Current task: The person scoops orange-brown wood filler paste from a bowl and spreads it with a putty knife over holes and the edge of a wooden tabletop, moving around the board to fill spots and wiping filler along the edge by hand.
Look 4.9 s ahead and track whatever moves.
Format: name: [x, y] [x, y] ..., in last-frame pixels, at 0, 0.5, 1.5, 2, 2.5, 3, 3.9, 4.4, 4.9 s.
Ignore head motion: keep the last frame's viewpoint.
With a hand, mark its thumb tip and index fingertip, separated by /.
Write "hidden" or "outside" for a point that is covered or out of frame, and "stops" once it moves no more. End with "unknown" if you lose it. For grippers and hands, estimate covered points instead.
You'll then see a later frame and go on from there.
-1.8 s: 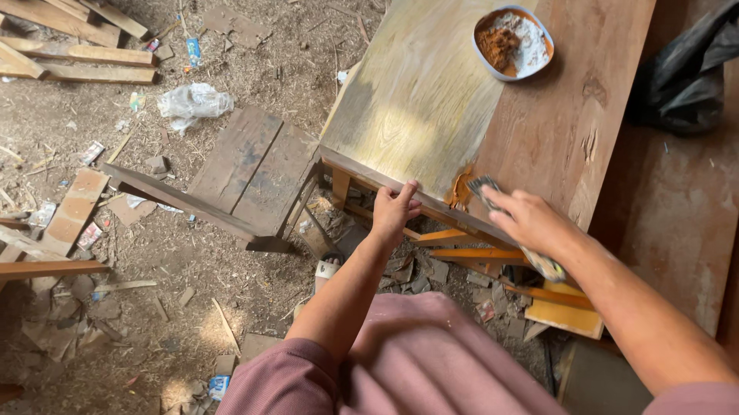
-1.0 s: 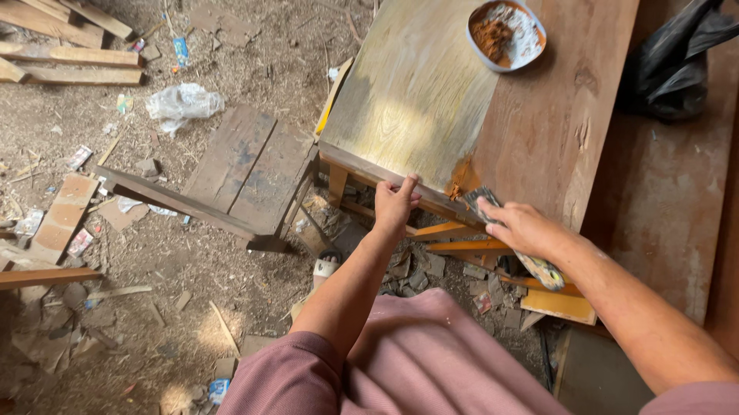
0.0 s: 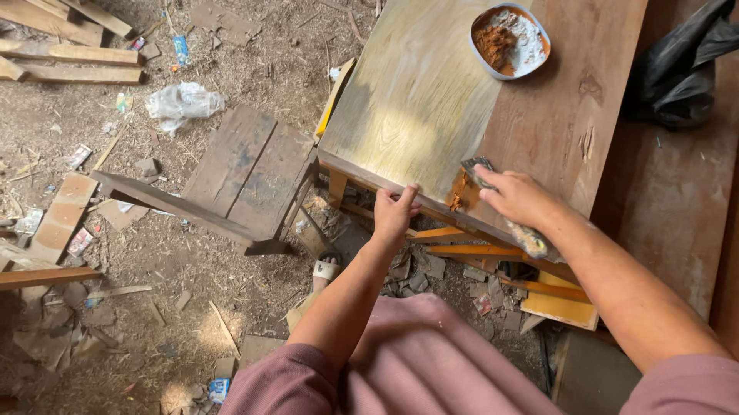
putty knife with paint-stained handle: [505, 209] [525, 248] [525, 242] [515, 247] [443, 268] [436, 232] [437, 238] [501, 252] [549, 128]
left hand: [416, 181]/[405, 189] [417, 181]/[407, 190] [416, 179]/[406, 188] [415, 181]/[406, 187] [408, 176]/[405, 178] [405, 171]/[402, 175] [410, 176]/[408, 180] [417, 205]/[407, 218] [453, 62]/[453, 56]
right hand: [482, 194]/[475, 163] [495, 232]/[484, 202] [500, 232]/[488, 202] [496, 243]/[479, 212] [442, 248]/[451, 240] [444, 203]/[438, 212] [440, 216]/[434, 225] [492, 218]/[499, 211] [554, 86]/[521, 93]

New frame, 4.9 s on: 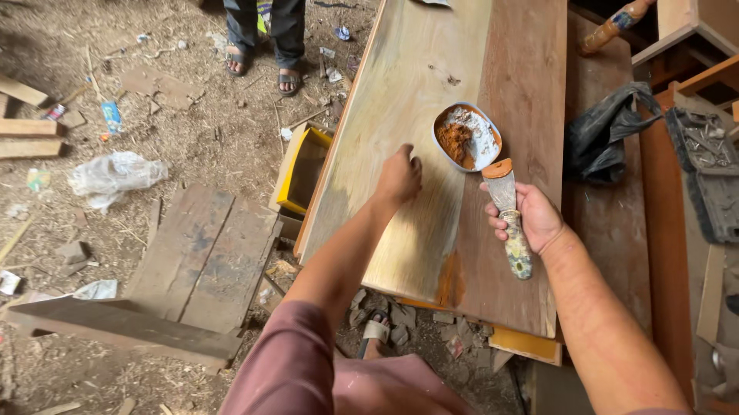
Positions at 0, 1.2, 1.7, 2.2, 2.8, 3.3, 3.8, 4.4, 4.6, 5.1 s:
putty knife with paint-stained handle: [510, 219] [467, 229] [465, 243] [476, 260] [466, 246] [456, 249] [484, 254] [474, 246] stops
white bowl of orange-brown wood filler: [468, 137] [437, 176] [435, 175] [435, 175] [440, 182] stops
left hand: [416, 157]/[414, 148] [431, 227]/[406, 145] [431, 222]/[395, 146] [430, 222]/[396, 146] [436, 231]/[401, 155] [440, 234]/[402, 156] stops
right hand: [510, 183]/[480, 186] [454, 228]/[457, 199] [451, 243]/[454, 215] [463, 245]/[471, 221] [475, 220]/[466, 212] [464, 219]/[471, 201] [486, 226]/[486, 213] [483, 223]/[479, 207] [482, 225]/[480, 208] [475, 226]/[478, 207]

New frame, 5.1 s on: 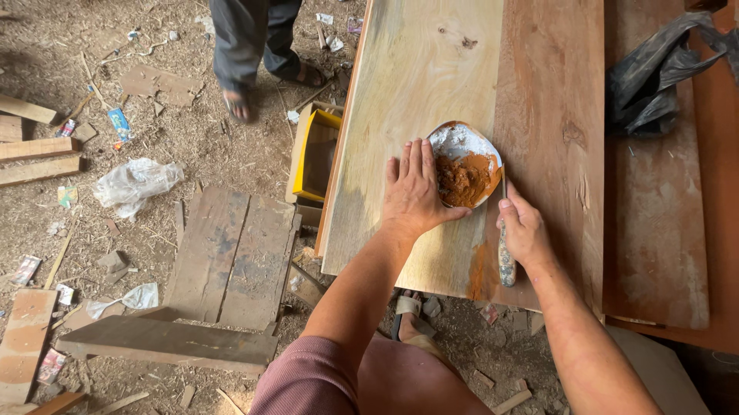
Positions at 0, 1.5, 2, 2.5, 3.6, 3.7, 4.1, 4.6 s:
putty knife with paint-stained handle: [505, 226] [564, 182] [556, 196] [533, 200] [531, 177] [564, 175] [547, 177] [546, 166]
right hand: [505, 203]/[507, 180] [546, 165]/[537, 161] [527, 180]/[522, 193] [508, 200]/[495, 181] [505, 176]/[511, 179] [502, 179]/[503, 182] [519, 188]/[510, 190] [511, 176]/[508, 176]

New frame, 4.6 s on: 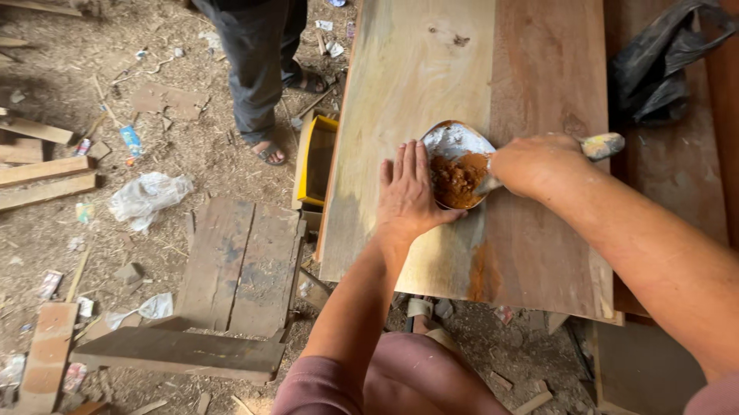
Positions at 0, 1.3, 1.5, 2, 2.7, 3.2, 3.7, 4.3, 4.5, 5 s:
putty knife with paint-stained handle: [546, 161] [511, 144] [510, 137] [604, 281] [540, 338] [523, 309] [493, 376] [447, 330] [449, 318] [442, 314]
left hand: [463, 217]/[415, 141] [461, 219]/[410, 143] [462, 221]/[409, 143] [459, 210]/[409, 135] [428, 310]/[420, 311] [349, 227]/[332, 187] [365, 228]/[350, 183] [364, 216]/[365, 178] [369, 217]/[371, 181] [379, 226]/[379, 186]
right hand: [511, 174]/[509, 174] [496, 182]/[490, 178] [505, 178]/[496, 170] [578, 272]/[555, 269] [550, 304]/[524, 320] [536, 274]/[504, 293] [528, 348]/[499, 342] [465, 326]/[485, 299] [452, 313]/[486, 293] [439, 316]/[470, 304]

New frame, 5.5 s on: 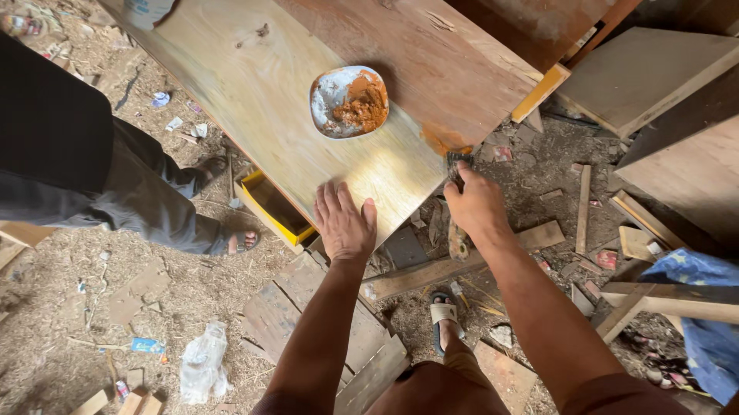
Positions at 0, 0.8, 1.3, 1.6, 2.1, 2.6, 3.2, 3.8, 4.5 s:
putty knife with paint-stained handle: [458, 204] [491, 175] [469, 201] [514, 179] [507, 133] [527, 124] [487, 117] [498, 196] [453, 219]
left hand: [370, 199]/[341, 182] [380, 200]/[349, 184] [379, 201]/[348, 185] [382, 201]/[352, 186] [370, 204]/[336, 190] [406, 241]/[380, 227] [397, 252]/[396, 248] [354, 272]/[329, 282] [354, 266]/[322, 263]
right hand: [450, 184]/[464, 162] [463, 167]/[470, 141] [445, 190]/[451, 168] [472, 172]/[467, 150] [487, 148]/[465, 138] [508, 143]/[480, 142] [481, 142]/[452, 151] [486, 199]/[470, 175] [436, 214]/[434, 186]

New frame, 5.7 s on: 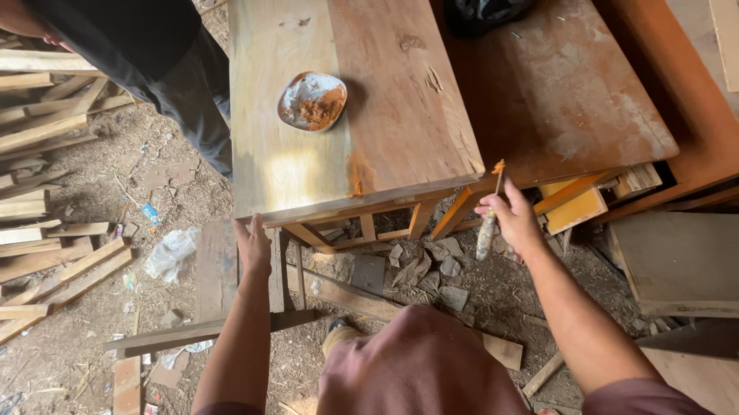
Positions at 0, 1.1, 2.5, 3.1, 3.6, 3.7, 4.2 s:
putty knife with paint-stained handle: [491, 212] [498, 204] [515, 111] [513, 121] [510, 138] [483, 178] [408, 255]
left hand: [255, 209]/[239, 206] [253, 219]/[236, 216] [264, 225]/[252, 229] [265, 225]/[252, 229] [262, 221]/[247, 227] [260, 218]/[244, 224] [256, 211]/[243, 218]
right hand: [493, 199]/[501, 173] [501, 197]/[518, 170] [497, 116]/[475, 101] [482, 123]/[471, 113] [472, 138]/[462, 141] [459, 164]/[453, 173] [391, 238]/[392, 240]

